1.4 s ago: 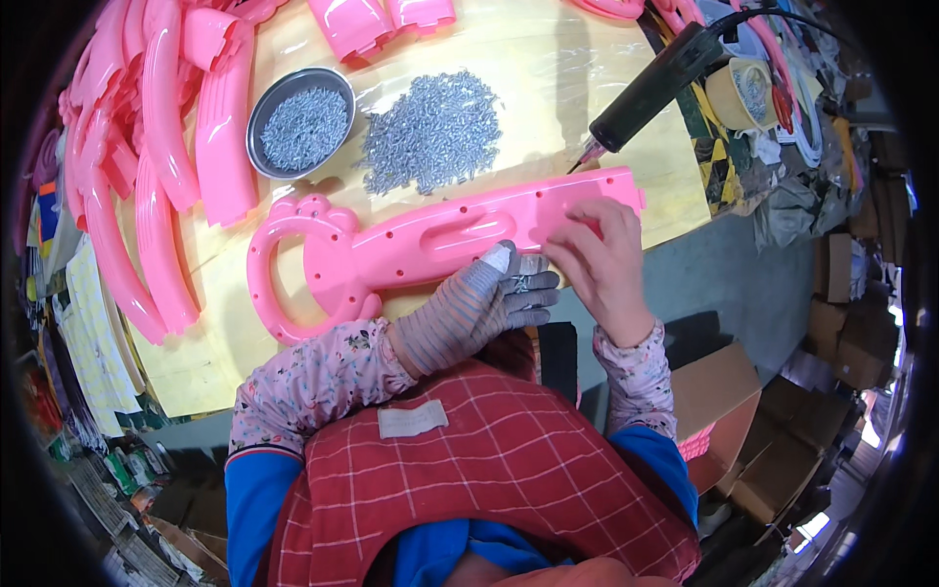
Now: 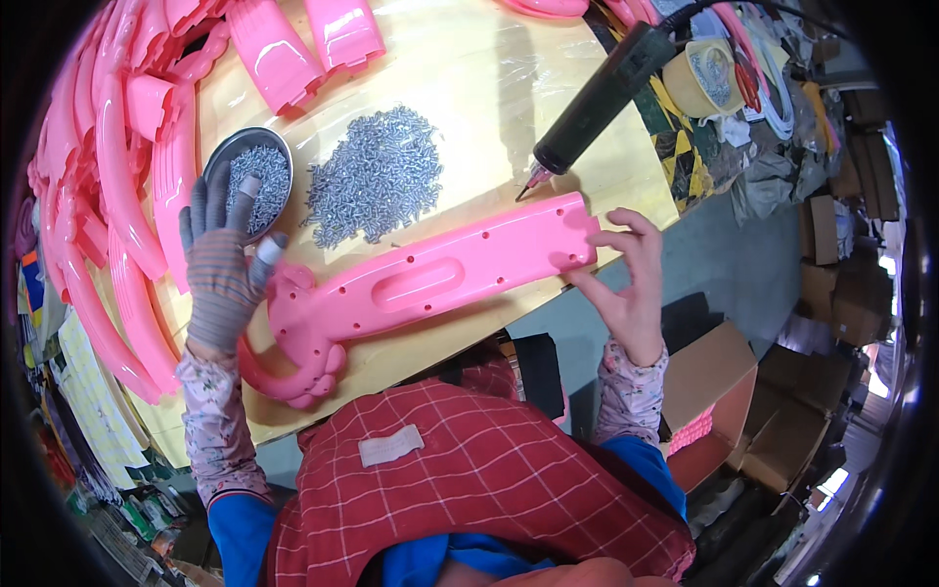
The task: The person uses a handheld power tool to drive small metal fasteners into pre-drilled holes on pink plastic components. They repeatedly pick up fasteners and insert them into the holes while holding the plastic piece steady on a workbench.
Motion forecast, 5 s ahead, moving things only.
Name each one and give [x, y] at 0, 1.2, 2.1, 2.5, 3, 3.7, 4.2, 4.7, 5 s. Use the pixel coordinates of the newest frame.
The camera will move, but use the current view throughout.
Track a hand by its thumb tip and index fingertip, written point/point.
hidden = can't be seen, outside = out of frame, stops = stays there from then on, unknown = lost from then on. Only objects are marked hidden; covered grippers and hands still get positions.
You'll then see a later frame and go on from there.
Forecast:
pink plastic handle piece with ring end: [403, 289] [399, 297] [404, 296] [418, 287] [407, 302] [402, 311] [412, 307] [405, 314] [403, 315]
black electric screwdriver: [602, 100] [286, 326] [274, 300] [276, 319] [365, 344] [341, 313] [360, 311] [445, 330] [457, 362]
left hand: [289, 237]/[256, 175] [483, 318]/[488, 284] [492, 310]/[495, 282] [492, 306]/[499, 292] [504, 304]/[514, 270] [493, 339]/[506, 298] [496, 333]/[510, 297] [492, 308]/[501, 277] [498, 304]/[504, 275]
right hand: [578, 268]/[596, 234] [315, 407]/[265, 234] [272, 350]/[254, 250] [286, 376]/[256, 235] [322, 366]/[292, 307] [331, 377]/[289, 256] [346, 380]/[311, 239] [398, 409]/[372, 288] [402, 427]/[359, 325]

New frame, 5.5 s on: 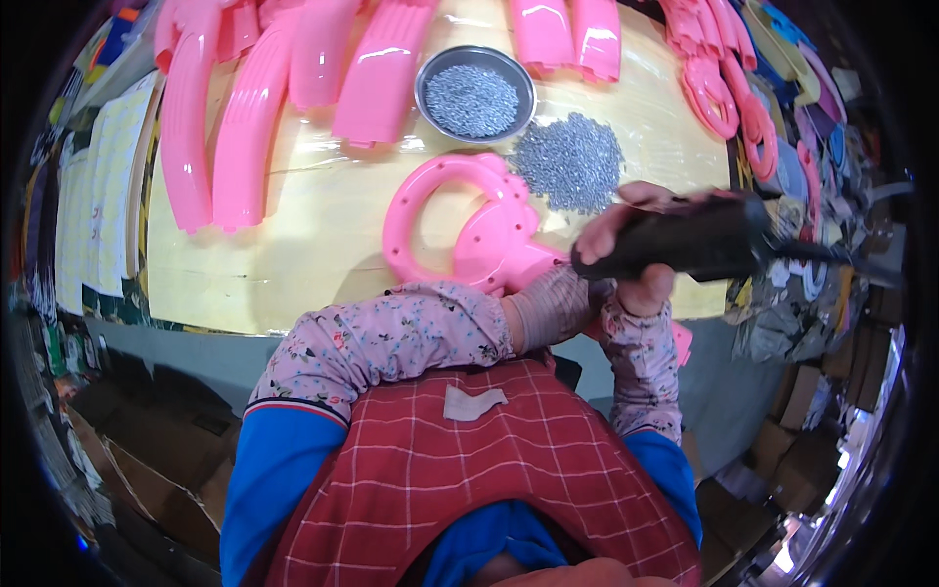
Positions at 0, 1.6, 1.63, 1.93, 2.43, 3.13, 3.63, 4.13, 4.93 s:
pink plastic handle piece with ring end: [525, 264] [507, 233] [507, 232] [506, 231] [494, 223] [496, 205] [503, 234] [542, 254] [492, 266]
black electric screwdriver: [672, 242] [562, 304] [562, 304] [567, 315] [551, 260] [516, 281] [607, 241] [673, 272] [713, 288]
left hand: [591, 317]/[604, 307] [439, 291]/[433, 253] [439, 290]/[433, 253] [444, 286]/[432, 256] [444, 284]/[435, 254] [451, 287]/[445, 252] [444, 291]/[432, 254] [480, 296]/[475, 237] [541, 312]/[546, 242]
right hand: [665, 287]/[621, 183] [535, 363]/[514, 239] [536, 360]/[513, 238] [511, 358]/[490, 263] [544, 328]/[478, 218] [474, 345]/[432, 271] [579, 303]/[525, 190] [655, 317]/[611, 208] [721, 337]/[703, 229]

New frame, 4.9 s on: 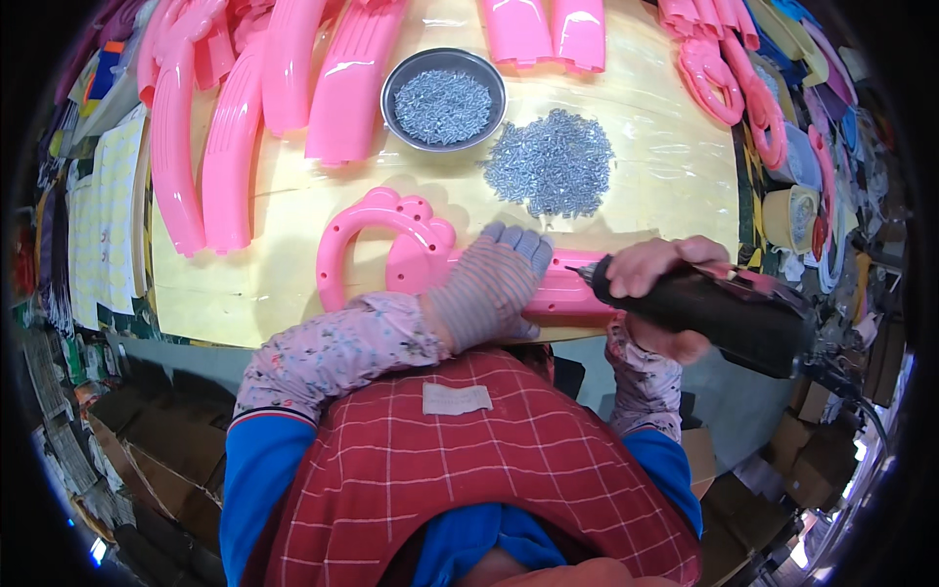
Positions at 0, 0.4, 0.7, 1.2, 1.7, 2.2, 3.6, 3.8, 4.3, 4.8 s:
pink plastic handle piece with ring end: [477, 276] [465, 274] [471, 273] [447, 275] [450, 276] [449, 271] [375, 236] [372, 136] outside outside
black electric screwdriver: [697, 308] [669, 284] [671, 362] [715, 366] [679, 306] [666, 395] [732, 242] [740, 209] [739, 217] [739, 217]
left hand: [528, 321]/[531, 250] [531, 315]/[538, 260] [530, 314]/[541, 244] [504, 318]/[515, 237] [542, 316]/[548, 267] [558, 318]/[574, 241] [511, 276]/[541, 247] [513, 248]/[558, 254] [380, 232]/[380, 208] [383, 251]/[382, 216]
right hand: [703, 364]/[689, 239] [617, 321]/[603, 227] [633, 391]/[624, 298] [701, 424]/[710, 299] [614, 315]/[614, 235] [603, 411]/[597, 333] [737, 230]/[719, 196] [718, 211]/[764, 204] outside [668, 37]/[701, 41]

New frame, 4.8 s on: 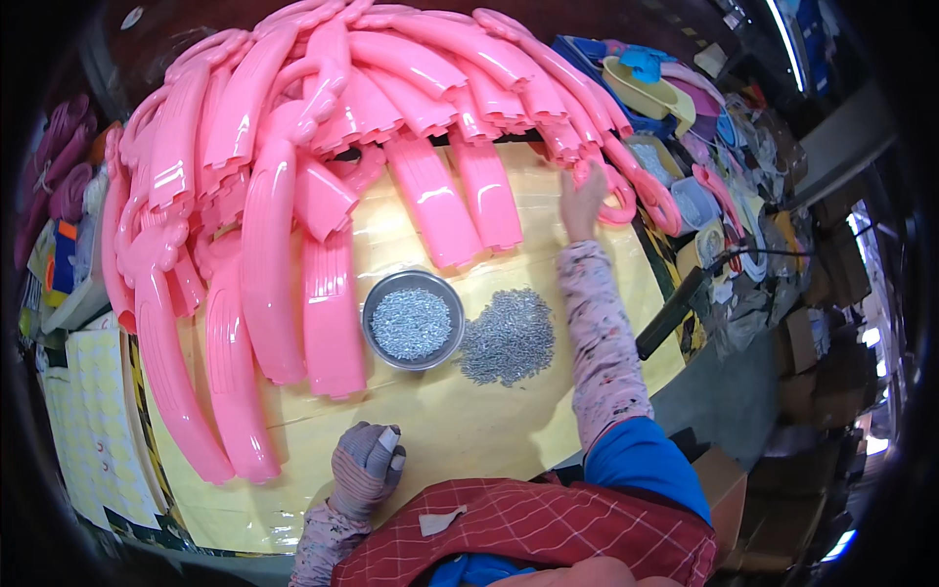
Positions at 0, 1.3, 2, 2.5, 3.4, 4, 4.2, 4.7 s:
pink plastic handle piece with ring end: [594, 169] [495, 492] [525, 448] [521, 475] [519, 451] [535, 450] stops
left hand: [394, 450]/[392, 428] [318, 482]/[360, 488] [428, 454]/[436, 441] [473, 513]/[459, 481] [487, 491]/[481, 440] [476, 473]/[492, 447] stops
right hand: [548, 170]/[575, 158] [511, 512]/[496, 451] [541, 466]/[545, 418] [542, 478]/[515, 441] [469, 402]/[480, 366] [545, 303]/[544, 295] stops

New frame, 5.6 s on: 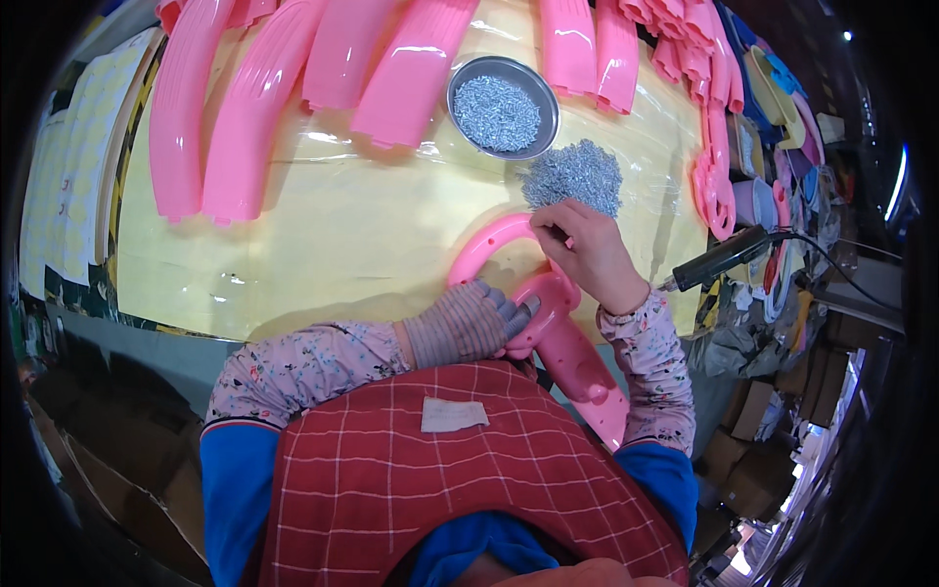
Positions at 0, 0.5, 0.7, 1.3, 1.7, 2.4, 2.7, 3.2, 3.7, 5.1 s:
left hand: [498, 352]/[530, 300] [502, 336]/[523, 304] [502, 336]/[526, 308] [519, 340]/[522, 312] [497, 346]/[517, 307] [491, 343]/[518, 310] [484, 343]/[520, 305] [489, 349]/[522, 303] stops
right hand: [538, 241]/[538, 227] [521, 231]/[518, 212] [528, 185]/[524, 176] [472, 289]/[471, 283] [517, 261]/[514, 250] [604, 238]/[605, 227] [598, 237]/[600, 229] [608, 241]/[610, 233] [603, 229]/[602, 218] [603, 239]/[602, 240]

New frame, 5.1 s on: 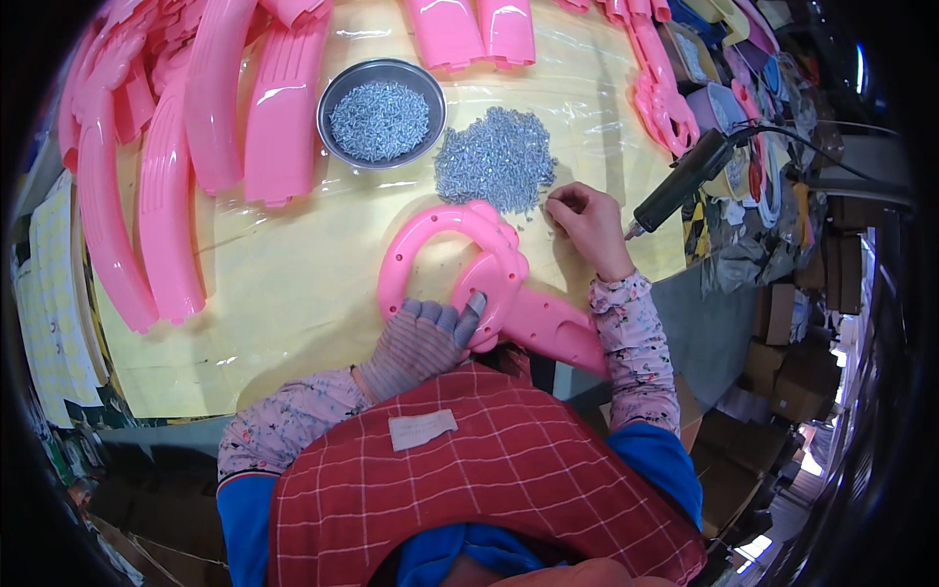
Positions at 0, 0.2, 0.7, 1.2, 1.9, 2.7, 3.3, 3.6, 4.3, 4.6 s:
black electric screwdriver: [682, 181] [682, 181] [682, 181] [682, 181] [685, 180] [661, 201] [653, 221] [630, 228] [611, 237] [564, 258]
pink plastic handle piece with ring end: [521, 311] [517, 301] [512, 293] [514, 288] [517, 296] [524, 335] [525, 335] [527, 335] [525, 332] [519, 329]
left hand: [465, 350]/[476, 296] [465, 344]/[472, 283] [471, 354]/[471, 276] [447, 354]/[469, 271] [464, 359]/[474, 283] [459, 348]/[491, 324] [460, 351]/[493, 329] stops
right hand: [551, 203]/[551, 203] [536, 199]/[538, 197] [516, 298]/[519, 293] [469, 353]/[467, 341] [697, 170]/[703, 160] [651, 216]/[623, 135] [669, 267]/[619, 144] [645, 288]/[592, 147] [600, 301]/[533, 164] [548, 327]/[483, 207]

